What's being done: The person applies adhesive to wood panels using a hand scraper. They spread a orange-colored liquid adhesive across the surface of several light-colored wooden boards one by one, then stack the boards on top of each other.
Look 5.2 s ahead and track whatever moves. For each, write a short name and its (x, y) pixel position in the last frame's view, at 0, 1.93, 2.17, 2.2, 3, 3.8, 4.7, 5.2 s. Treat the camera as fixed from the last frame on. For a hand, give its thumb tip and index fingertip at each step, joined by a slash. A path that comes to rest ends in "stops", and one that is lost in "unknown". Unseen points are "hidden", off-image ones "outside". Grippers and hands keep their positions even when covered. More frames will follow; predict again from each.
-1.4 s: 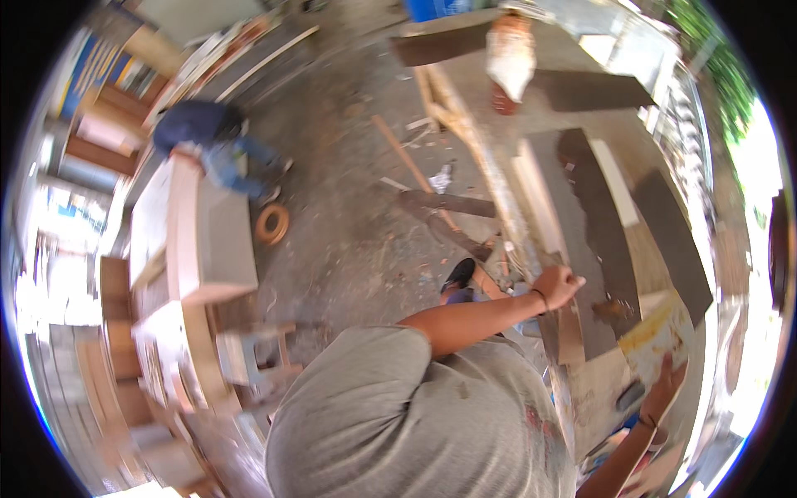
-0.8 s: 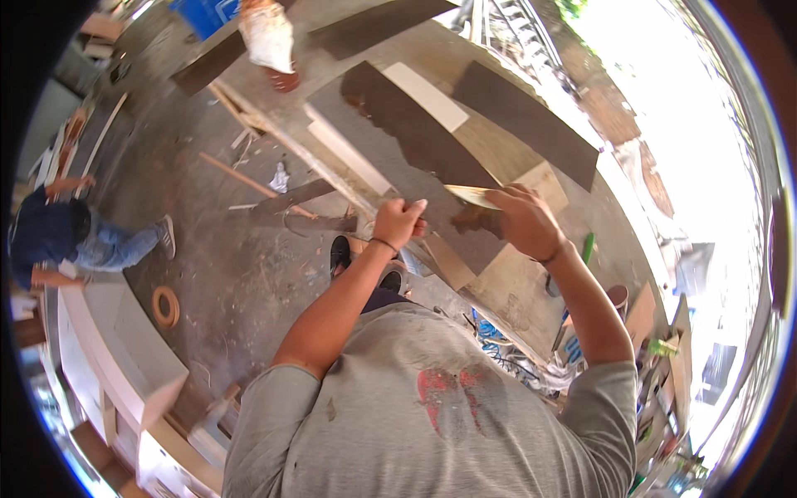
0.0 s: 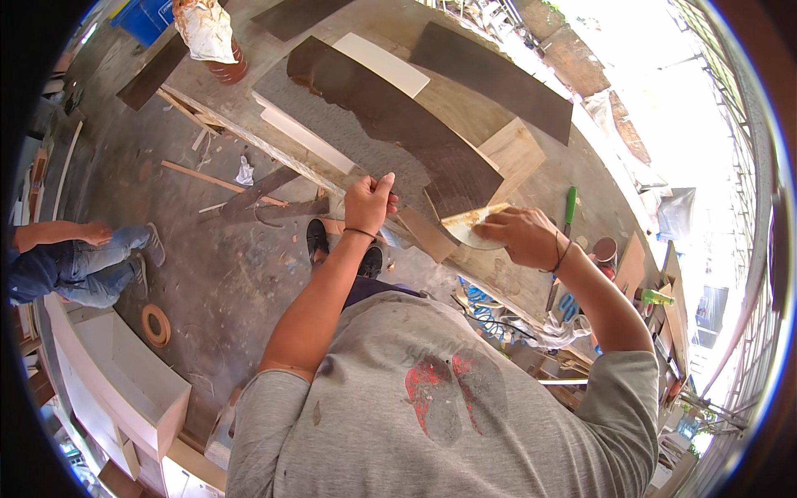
glue-stained hand scraper: (473, 225) (388, 136) (425, 138) (426, 138) (369, 176) (337, 86) (301, 88) (338, 143)
dark brown laminate sheet: (380, 124) (352, 122) (380, 120) (382, 122) (361, 120) (347, 107) (348, 106) (367, 117)
left hand: (391, 175)/(386, 195) (348, 141)/(353, 166) (363, 136)/(369, 163) (363, 133)/(367, 160) (323, 121)/(328, 149) (285, 102)/(283, 128) (290, 94)/(277, 102) (289, 96)/(274, 105)
right hand: (508, 238)/(479, 229) (412, 164)/(401, 136) (440, 165)/(423, 131) (443, 167)/(425, 133) (389, 205)/(373, 179) (357, 99)/(346, 81) (316, 109)/(308, 97) (315, 175)/(321, 140)

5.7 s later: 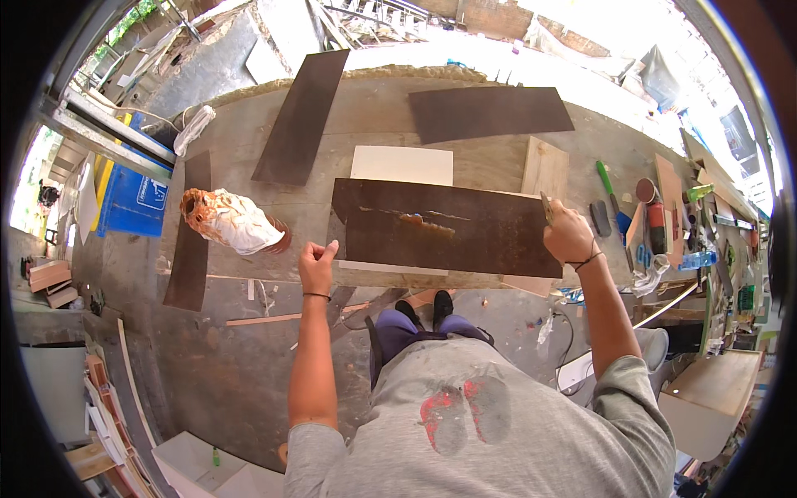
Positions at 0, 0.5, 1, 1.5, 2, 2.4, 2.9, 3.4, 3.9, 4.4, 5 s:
glue-stained hand scraper: (547, 208) (454, 194) (311, 218) (339, 261) (399, 215) (330, 244) (371, 214) (363, 267) (405, 215) (449, 244) (328, 228)
dark brown laminate sheet: (442, 228) (425, 226) (423, 221) (423, 227) (421, 225) (421, 226) (421, 226) (421, 228) (414, 225) (393, 226) (305, 235)
left hand: (334, 242)/(326, 256) (350, 252)/(341, 263) (343, 258)/(341, 262) (343, 257)/(344, 260) (344, 256)/(346, 262) (308, 259)/(323, 265) (319, 267)/(322, 250) (354, 266)/(341, 234) (351, 267)/(341, 237) (352, 267)/(341, 236) (333, 281)/(315, 248)
right hand: (552, 226)/(551, 210) (450, 214)/(459, 206) (321, 244)/(327, 230) (360, 293)/(359, 269) (405, 244)/(406, 234) (342, 274)/(342, 260) (393, 241)/(381, 214) (376, 302)/(376, 278) (413, 244)/(416, 238) (464, 275)/(459, 264) (350, 260)/(334, 221)

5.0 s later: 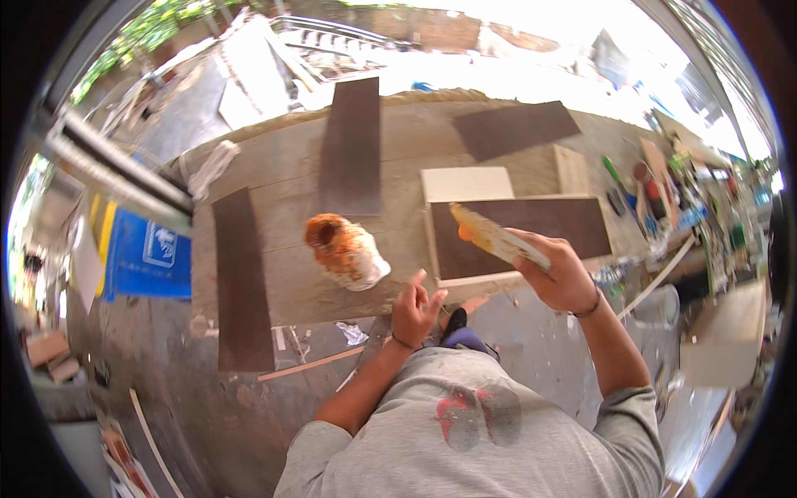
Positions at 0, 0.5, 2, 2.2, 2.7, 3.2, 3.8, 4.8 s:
glue-stained hand scraper: (496, 239) (353, 225) (542, 190) (584, 201) (613, 228) (610, 245) (627, 258) (647, 256)
dark brown laminate sheet: (521, 234) (521, 234) (521, 234) (521, 234) (517, 249) (544, 236) (571, 219) (172, 158)
left hand: (440, 301)/(416, 273) (378, 258)/(314, 232) (399, 298)/(344, 288) (441, 296)/(421, 280) (426, 252)/(435, 265) (429, 247)/(433, 250) (480, 229)/(489, 220) (142, 250)/(147, 236)
right hand: (523, 262)/(504, 232) (412, 245)/(355, 220) (554, 217)/(548, 192) (599, 236)/(601, 212) (623, 245)/(628, 230) (618, 265)/(621, 252) (626, 280)/(631, 267) (635, 280)/(642, 272)

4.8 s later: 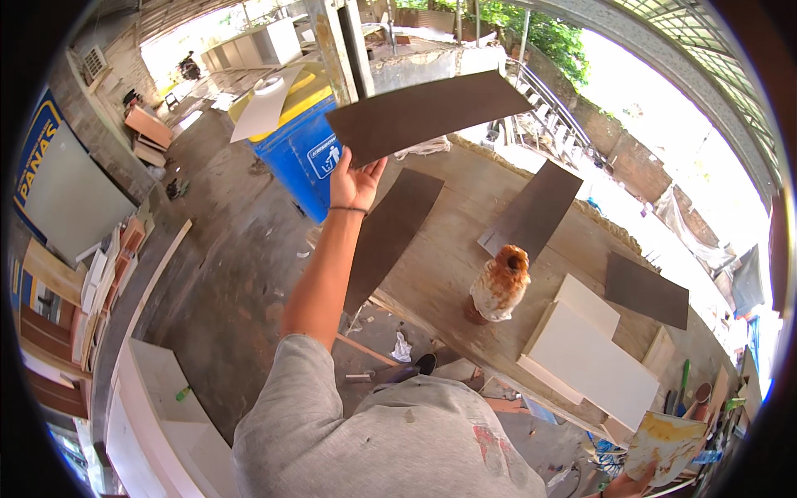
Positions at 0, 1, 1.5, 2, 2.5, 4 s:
glue-stained hand scraper: (664, 447) (651, 458) (647, 449) (639, 457) (649, 471) (676, 383)
dark brown laminate sheet: (426, 115) (409, 159) (416, 155) stops
left hand: (345, 147)/(356, 143) (352, 183)/(359, 195) (394, 223)/(368, 209) (390, 220)/(368, 207) (503, 341)/(501, 340) (538, 286)/(535, 278)
right hand: (642, 459)/(651, 458) (626, 478)/(642, 475) (620, 471)/(638, 467) (622, 474)/(637, 473) (635, 494)/(644, 478) (676, 395)/(672, 381)

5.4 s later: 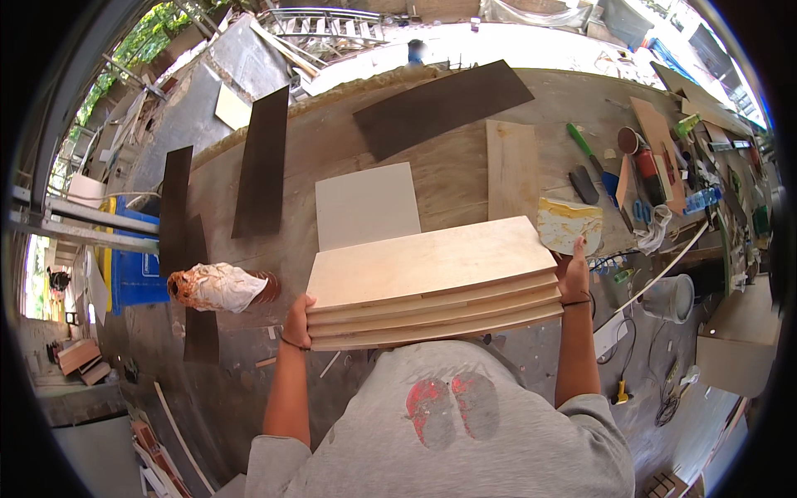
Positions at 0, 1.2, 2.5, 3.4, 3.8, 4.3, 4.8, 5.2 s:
glue-stained hand scraper: (570, 227) (564, 219) (577, 227) (603, 203) (548, 178) (545, 177) (441, 192) (305, 205)
stack of light wooden boards: (430, 281) (436, 224) (429, 251) (419, 236) stops
left hand: (311, 298)/(322, 295) (321, 287)/(321, 262) (341, 292)/(326, 271) (426, 250)/(403, 213) (391, 244)/(367, 221) (398, 243)/(375, 215) (383, 260)/(372, 236) (305, 244)/(307, 232)
right hand: (581, 235)/(568, 224) (570, 231)/(551, 220) (578, 239)/(563, 228) (589, 218)/(578, 206) (547, 197)/(538, 183) (546, 198)/(533, 184) (465, 214)/(450, 200) (361, 257)/(363, 227)

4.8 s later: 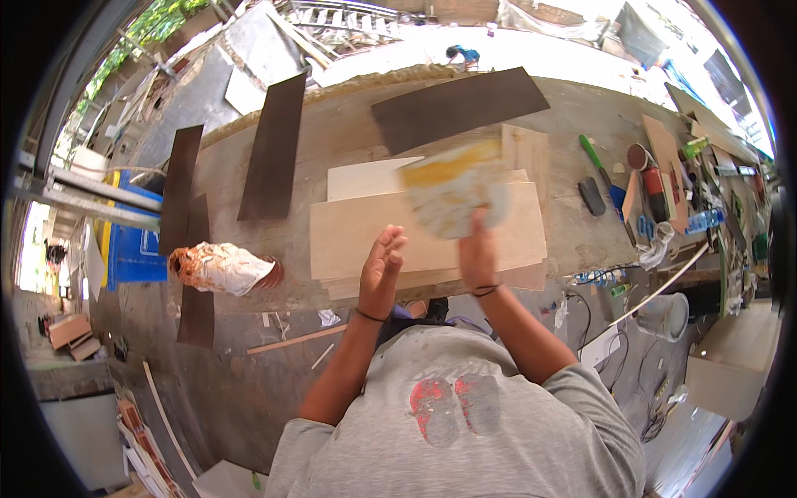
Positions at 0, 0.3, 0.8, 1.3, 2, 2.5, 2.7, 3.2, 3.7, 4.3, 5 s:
glue-stained hand scraper: (455, 189) (315, 193) (329, 198) (325, 195) (536, 183) (544, 191) (562, 196) (572, 246) (557, 255) stops
wrapped adhesive bottle: (223, 269) (223, 269) (223, 269) (223, 269) (223, 269) (223, 269) (223, 270) (267, 228) (313, 271) (315, 252) (334, 229)
left hand: (392, 252)/(382, 228) (312, 232)/(315, 220) (320, 230)/(326, 223) (318, 229)/(325, 225) (437, 234)/(418, 206) (280, 315)/(240, 327) (247, 274)/(197, 284) (272, 251)/(264, 202) (300, 291)/(299, 245) (288, 271)/(288, 222) (308, 254)/(303, 205)
right hand: (477, 213)/(462, 199) (369, 249)/(373, 219) (558, 235)/(564, 226) (540, 232)/(552, 218) (532, 196)/(521, 197) (527, 217)/(541, 200) (546, 230)/(558, 208) (576, 259)/(577, 246) (562, 276)/(564, 258) (555, 283)/(559, 264) (554, 283)/(561, 267)

